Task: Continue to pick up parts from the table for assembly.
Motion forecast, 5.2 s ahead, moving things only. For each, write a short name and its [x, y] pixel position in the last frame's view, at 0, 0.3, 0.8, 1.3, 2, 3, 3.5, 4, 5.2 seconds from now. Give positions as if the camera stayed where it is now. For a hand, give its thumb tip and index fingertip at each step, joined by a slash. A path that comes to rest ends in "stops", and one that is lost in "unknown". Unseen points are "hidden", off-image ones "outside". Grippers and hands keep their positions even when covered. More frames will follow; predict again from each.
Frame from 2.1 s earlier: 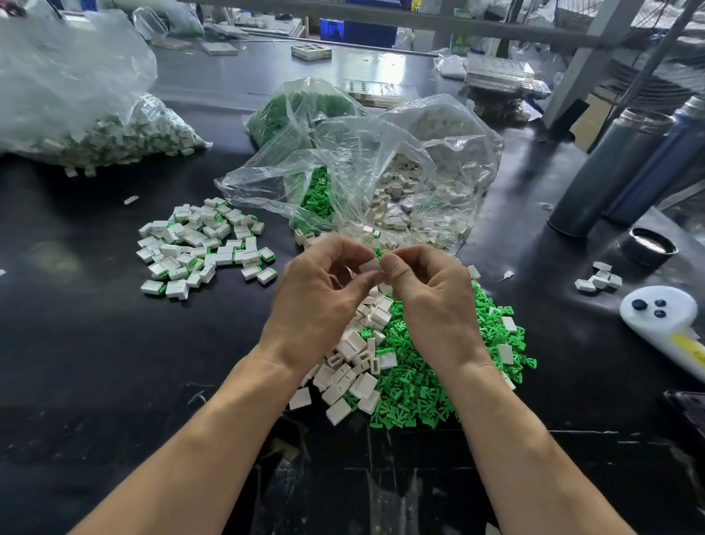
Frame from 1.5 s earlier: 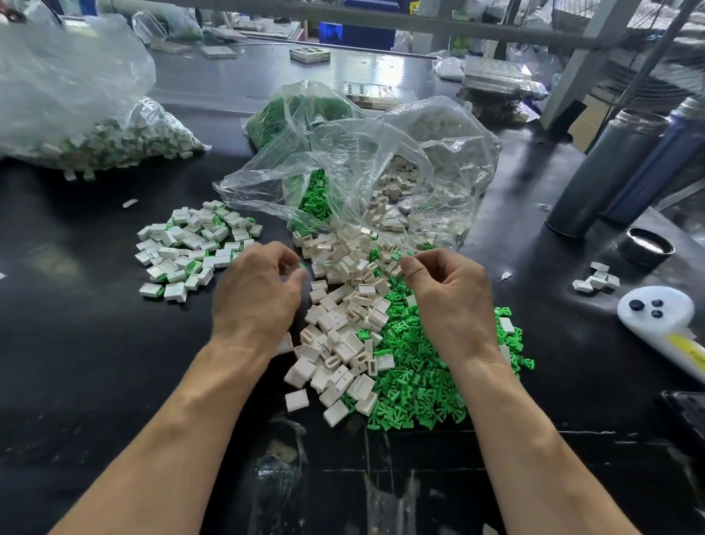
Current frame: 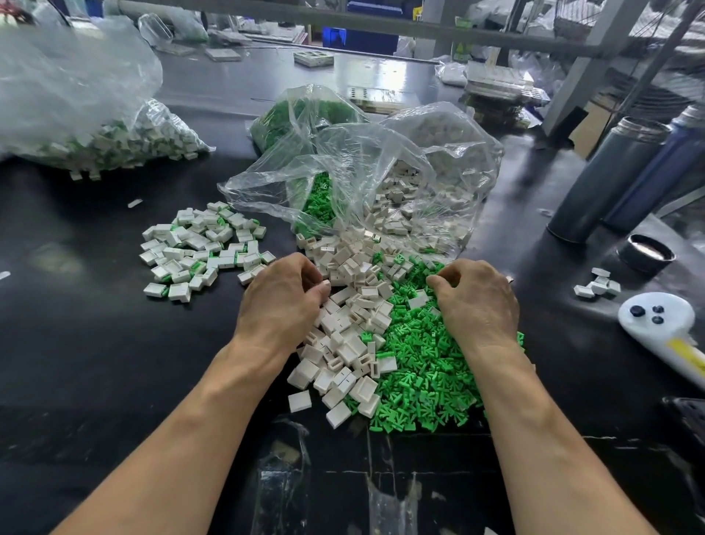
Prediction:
white plastic housing: hidden [343, 262] [367, 264] [359, 261] [366, 268] [363, 264] [364, 274] [366, 267] [390, 281]
green plastic insert: hidden hidden [382, 258] [375, 262] [371, 266] [371, 264] [372, 274] [373, 268] [400, 277]
left hand: [330, 283]/[321, 278] [346, 267]/[340, 257] [367, 271]/[365, 261] [369, 273]/[366, 262] [368, 276]/[372, 272] [365, 272]/[361, 263] [360, 283]/[363, 272] [364, 276]/[365, 271] [399, 288]/[397, 278]
right hand: [429, 271]/[439, 275] [415, 255]/[425, 263] [395, 256]/[393, 259] [387, 260]/[386, 263] [376, 265]/[381, 266] [377, 269]/[375, 268] [378, 279]/[376, 275] [386, 268]/[376, 270] [409, 246]/[359, 256]

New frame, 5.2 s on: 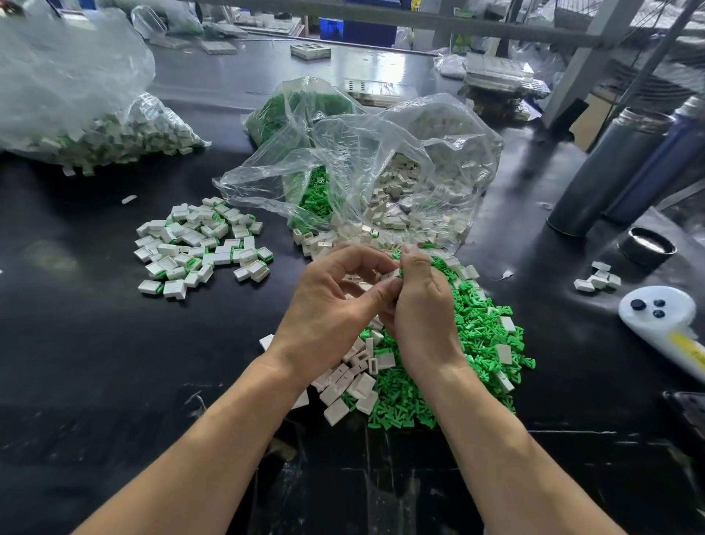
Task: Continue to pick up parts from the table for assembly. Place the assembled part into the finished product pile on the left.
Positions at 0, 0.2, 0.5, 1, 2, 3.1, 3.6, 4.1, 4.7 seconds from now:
white plastic housing: [388, 276] [388, 275] [388, 273] [387, 271] [366, 258] [260, 253] [255, 253] hidden hidden
green plastic insert: [398, 272] [397, 272] [396, 270] [389, 266] [374, 257] [267, 251] [270, 256] hidden hidden
left hand: [397, 284]/[395, 273] [397, 284]/[396, 275] [394, 279]/[391, 271] [391, 275]/[389, 270] [373, 266]/[368, 259] [267, 251]/[259, 246] [267, 247]/[254, 241] [323, 283]/[325, 281] [340, 269]/[335, 258]
right hand: [407, 240]/[357, 251] [408, 244]/[360, 256] [407, 247]/[358, 257] [406, 248]/[364, 280] [385, 250]/[377, 248] [409, 238]/[410, 286] [437, 245]/[438, 263] [397, 279]/[399, 274] [407, 256]/[406, 245]

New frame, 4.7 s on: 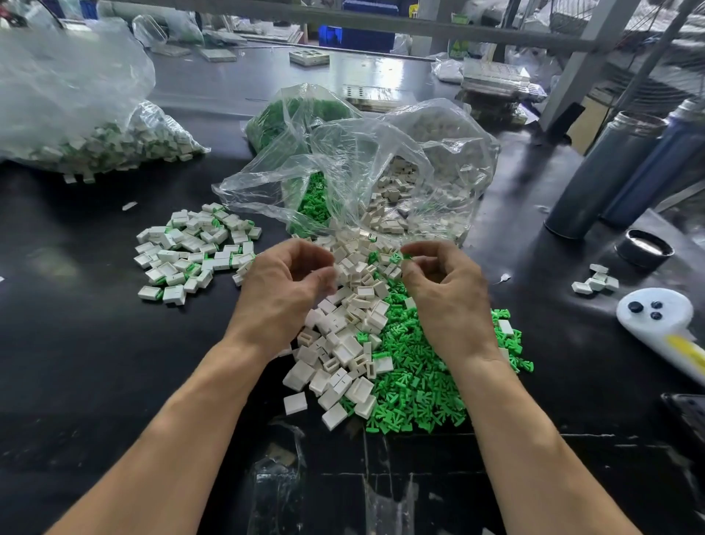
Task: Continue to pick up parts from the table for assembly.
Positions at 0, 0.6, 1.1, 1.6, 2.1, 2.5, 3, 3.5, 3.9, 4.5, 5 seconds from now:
white plastic housing: [334, 268] [361, 273] [354, 270] [365, 265] [360, 267] [359, 272] [360, 276] [364, 270] [363, 269] [388, 277] [389, 276]
green plastic insert: hidden [368, 263] [371, 263] [373, 262] [367, 268] [368, 271] [368, 273] [373, 269] [375, 270] [397, 274] [400, 274]
left hand: [337, 274]/[333, 263] [360, 282]/[357, 267] [360, 279]/[362, 265] [362, 272]/[363, 253] [358, 272]/[361, 266] [358, 280]/[362, 274] [356, 285]/[362, 282] [366, 279]/[368, 273] [369, 280]/[366, 267] [396, 283]/[389, 274] [395, 283]/[390, 276]
right hand: [404, 260]/[402, 249] [372, 270]/[372, 262] [375, 273]/[368, 271] [377, 266]/[372, 268] [374, 270]/[371, 272] [372, 276]/[369, 278] [373, 280]/[371, 282] [379, 274]/[373, 272] [396, 249]/[373, 270] [405, 244]/[365, 275] [406, 244]/[361, 266]

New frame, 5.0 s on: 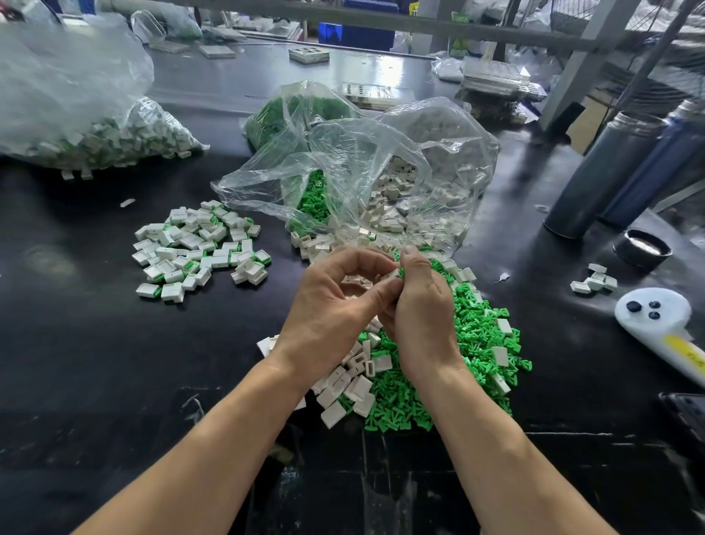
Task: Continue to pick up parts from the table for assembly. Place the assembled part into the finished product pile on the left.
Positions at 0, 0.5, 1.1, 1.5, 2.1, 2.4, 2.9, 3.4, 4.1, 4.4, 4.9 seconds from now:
white plastic housing: [389, 275] [387, 275] [386, 273] [364, 259] [368, 273] hidden hidden hidden hidden hidden hidden
green plastic insert: [400, 272] [396, 272] [397, 270] [368, 256] [375, 265] hidden hidden hidden hidden hidden hidden
left hand: [395, 282]/[390, 274] [394, 281]/[390, 275] [394, 279]/[390, 274] [371, 268]/[364, 259] [377, 280]/[372, 267] [338, 273]/[330, 264] [270, 270]/[270, 262] [295, 266]/[292, 256] [326, 286]/[312, 261] [328, 287]/[310, 271] [313, 274]/[313, 263]
right hand: [406, 242]/[361, 264] [406, 248]/[361, 251] [409, 237]/[360, 269] [377, 257]/[374, 258] [377, 262]/[377, 272] [390, 251]/[382, 271] [412, 248]/[397, 276] [407, 279]/[405, 281] [394, 287]/[398, 287] stops

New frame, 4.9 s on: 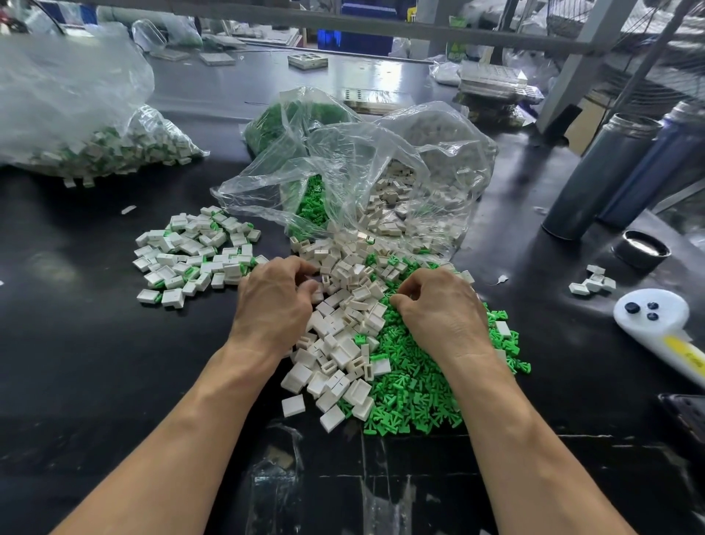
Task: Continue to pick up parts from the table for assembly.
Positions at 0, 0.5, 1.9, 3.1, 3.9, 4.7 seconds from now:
left hand: [312, 278]/[312, 267] [326, 287]/[320, 286] [353, 282]/[363, 266] [351, 277]/[354, 275] [355, 282]/[360, 284] [367, 278]/[367, 272]
right hand: [392, 291]/[399, 293] [407, 273]/[410, 284] [375, 267]/[377, 264] [365, 275]/[366, 275] [367, 280]/[365, 281] [393, 250]/[373, 278]

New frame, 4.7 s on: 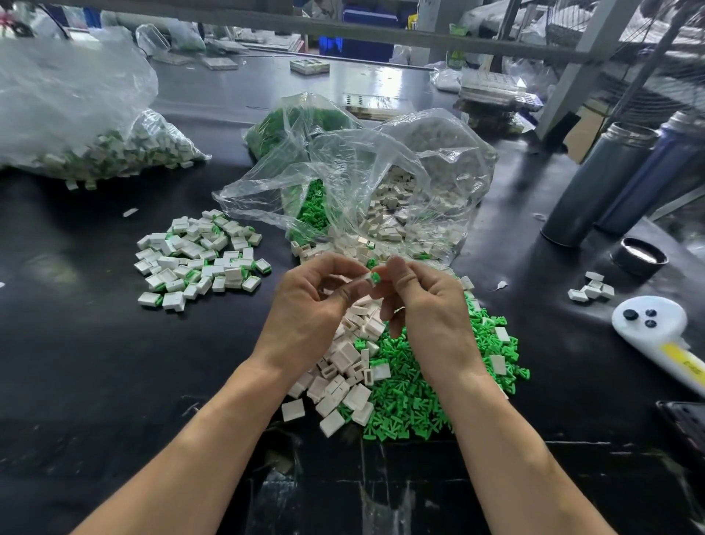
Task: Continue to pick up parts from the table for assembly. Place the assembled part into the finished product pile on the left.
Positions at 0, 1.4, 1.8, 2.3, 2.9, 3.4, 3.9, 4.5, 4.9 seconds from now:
white plastic housing: [365, 277] [387, 284] [386, 283] [371, 276] [365, 278] [294, 275] [260, 280] hidden hidden
green plastic insert: [374, 277] [393, 281] [387, 277] [380, 273] [374, 275] hidden hidden hidden hidden
left hand: [368, 284]/[367, 277] [394, 288]/[392, 283] [394, 289]/[391, 282] [382, 282]/[376, 275] [376, 290]/[371, 270] [308, 273]/[301, 259] [265, 276]/[258, 264] [332, 303]/[330, 297] [327, 292]/[325, 291]
right hand: [394, 256]/[373, 283] [406, 260]/[366, 300] [406, 260]/[363, 293] [402, 243]/[375, 280] [378, 265]/[373, 272] [421, 273]/[416, 270] [421, 288]/[430, 279] [405, 289]/[408, 287] [409, 270]/[409, 270]

